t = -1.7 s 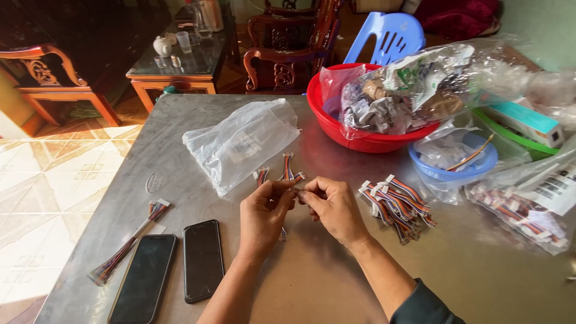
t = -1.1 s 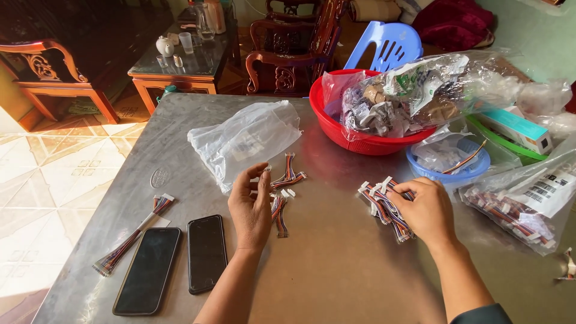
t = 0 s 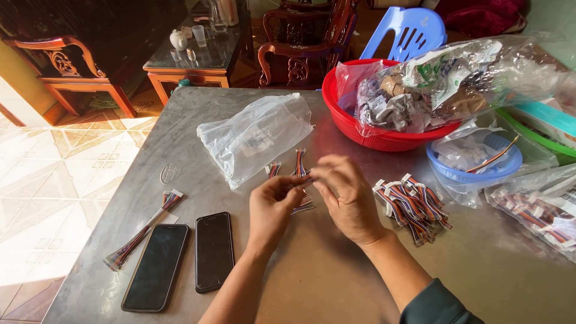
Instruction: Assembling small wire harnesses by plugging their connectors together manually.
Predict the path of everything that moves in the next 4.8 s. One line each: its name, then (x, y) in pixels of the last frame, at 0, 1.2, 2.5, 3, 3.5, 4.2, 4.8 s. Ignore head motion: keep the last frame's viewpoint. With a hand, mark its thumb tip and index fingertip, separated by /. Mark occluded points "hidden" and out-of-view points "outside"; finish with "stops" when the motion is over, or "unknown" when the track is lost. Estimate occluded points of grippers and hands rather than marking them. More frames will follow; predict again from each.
multicolored wire harness: (304, 182) (320, 180) (315, 192) (320, 193) (304, 176) (307, 176) (310, 177)
left hand: (302, 190)/(305, 180) (320, 200)/(319, 200) (318, 195)/(316, 201) (325, 203)/(322, 209) (309, 189)/(305, 190) (311, 189)/(308, 190) (309, 187)/(310, 190)
right hand: (315, 180)/(312, 172) (310, 182)/(313, 184) (310, 181)/(313, 188) (313, 177)/(320, 180) (312, 180)/(312, 180) (311, 185)/(312, 185) (312, 187)/(315, 186)

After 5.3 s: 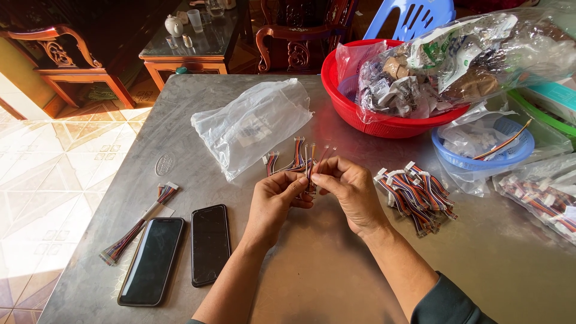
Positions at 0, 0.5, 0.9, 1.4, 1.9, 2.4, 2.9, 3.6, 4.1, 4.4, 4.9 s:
multicolored wire harness: (311, 167) (339, 164) (342, 163) (334, 163) (327, 169) stops
small white connector housing: hidden (276, 186) (281, 187) (291, 175) (298, 169) (306, 173) (294, 169) (299, 167) (305, 169) stops
left hand: (307, 177)/(310, 181) (280, 185)/(291, 176) (286, 193)/(289, 190) (297, 177)/(299, 172) (300, 169)/(304, 161) (307, 172)/(307, 171) (300, 171)/(295, 163) (298, 168)/(299, 161) (303, 174)/(304, 159) (306, 176)/(307, 160) (305, 178)/(308, 163)
right hand: (310, 176)/(314, 172) (330, 157)/(330, 159) (329, 160)/(330, 160) (323, 172)/(327, 171) (319, 177)/(323, 174) (313, 177)/(319, 176) (312, 177)/(313, 173) (313, 179)/(313, 173) (314, 181)/(317, 179) stops

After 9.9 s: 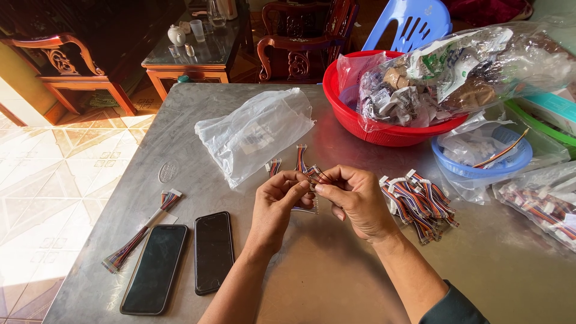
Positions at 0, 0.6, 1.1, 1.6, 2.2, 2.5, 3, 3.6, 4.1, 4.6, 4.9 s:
right hand: (314, 189)/(315, 184) (321, 188)/(326, 187) (322, 189)/(328, 190) (318, 185)/(323, 186) (315, 183)/(318, 185) (314, 181)/(318, 183) (313, 183)/(318, 185) (311, 188)/(313, 185) (311, 188)/(315, 183) (318, 186)/(325, 185) (320, 189)/(327, 189)

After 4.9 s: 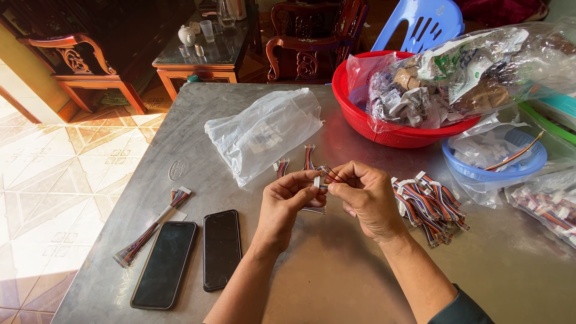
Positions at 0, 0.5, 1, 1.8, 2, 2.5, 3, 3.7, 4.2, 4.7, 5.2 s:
right hand: (329, 189)/(335, 189) (327, 185)/(333, 188) (323, 187)/(330, 188) (319, 191)/(321, 185) (321, 188)/(323, 186) (323, 186)/(327, 184) (328, 187)/(336, 188) (326, 184)/(334, 188) (325, 186)/(332, 186) stops

